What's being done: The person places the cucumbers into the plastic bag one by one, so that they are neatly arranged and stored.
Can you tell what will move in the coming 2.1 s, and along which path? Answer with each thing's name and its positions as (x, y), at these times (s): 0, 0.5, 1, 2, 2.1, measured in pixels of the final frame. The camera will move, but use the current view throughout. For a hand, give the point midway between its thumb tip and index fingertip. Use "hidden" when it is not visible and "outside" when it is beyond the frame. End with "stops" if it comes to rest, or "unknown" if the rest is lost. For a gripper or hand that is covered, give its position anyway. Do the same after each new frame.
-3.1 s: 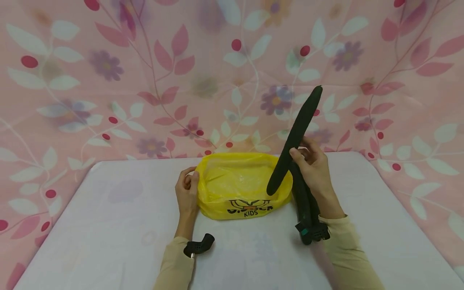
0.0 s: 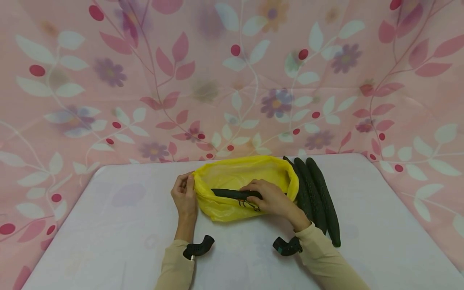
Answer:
right hand: (242, 196) (242, 203) (244, 202) (274, 175) (279, 172)

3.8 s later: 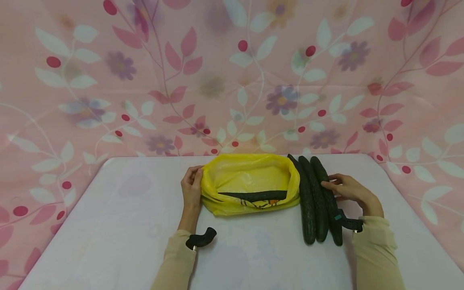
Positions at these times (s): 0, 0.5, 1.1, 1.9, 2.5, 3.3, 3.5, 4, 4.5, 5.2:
tapered dark green cucumber: (328, 195) (328, 195) (328, 194) (333, 182) (345, 156) (356, 136) (357, 133) (351, 129) (338, 131) (308, 137)
right hand: (324, 182) (324, 183) (325, 183) (332, 167) (349, 147) (356, 137) (356, 136) (349, 134) (335, 135) (308, 142)

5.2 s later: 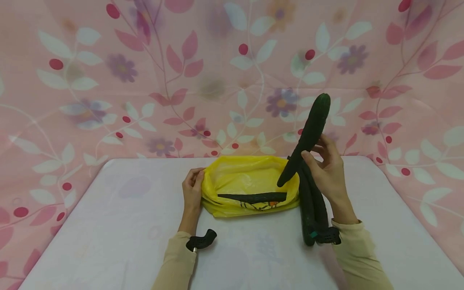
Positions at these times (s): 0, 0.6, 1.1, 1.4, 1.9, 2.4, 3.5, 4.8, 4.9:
tapered dark green cucumber: (307, 139) (298, 143) (287, 149) (280, 155) (261, 163) (249, 171) (248, 187) stops
right hand: (307, 143) (298, 148) (288, 153) (281, 157) (266, 167) (253, 172) (245, 185) stops

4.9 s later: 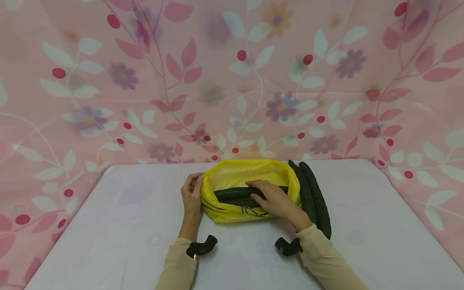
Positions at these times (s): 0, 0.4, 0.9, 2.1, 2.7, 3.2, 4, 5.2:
curved dark green cucumber: (320, 200) (320, 200) (320, 200) (320, 200) (320, 201) (321, 202) (321, 202) (324, 186)
right hand: (247, 191) (256, 183) (282, 167) (313, 179) (313, 186) (314, 188) (315, 188) (319, 168)

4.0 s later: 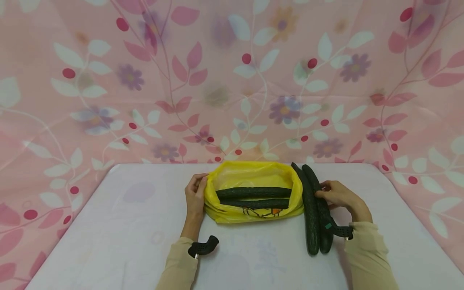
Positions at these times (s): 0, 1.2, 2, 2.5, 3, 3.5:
curved dark green cucumber: (322, 205) (326, 187) (337, 166) (340, 159) (356, 148) (357, 141)
right hand: (317, 191) (322, 171) (339, 151) (342, 149) (359, 144) (359, 140)

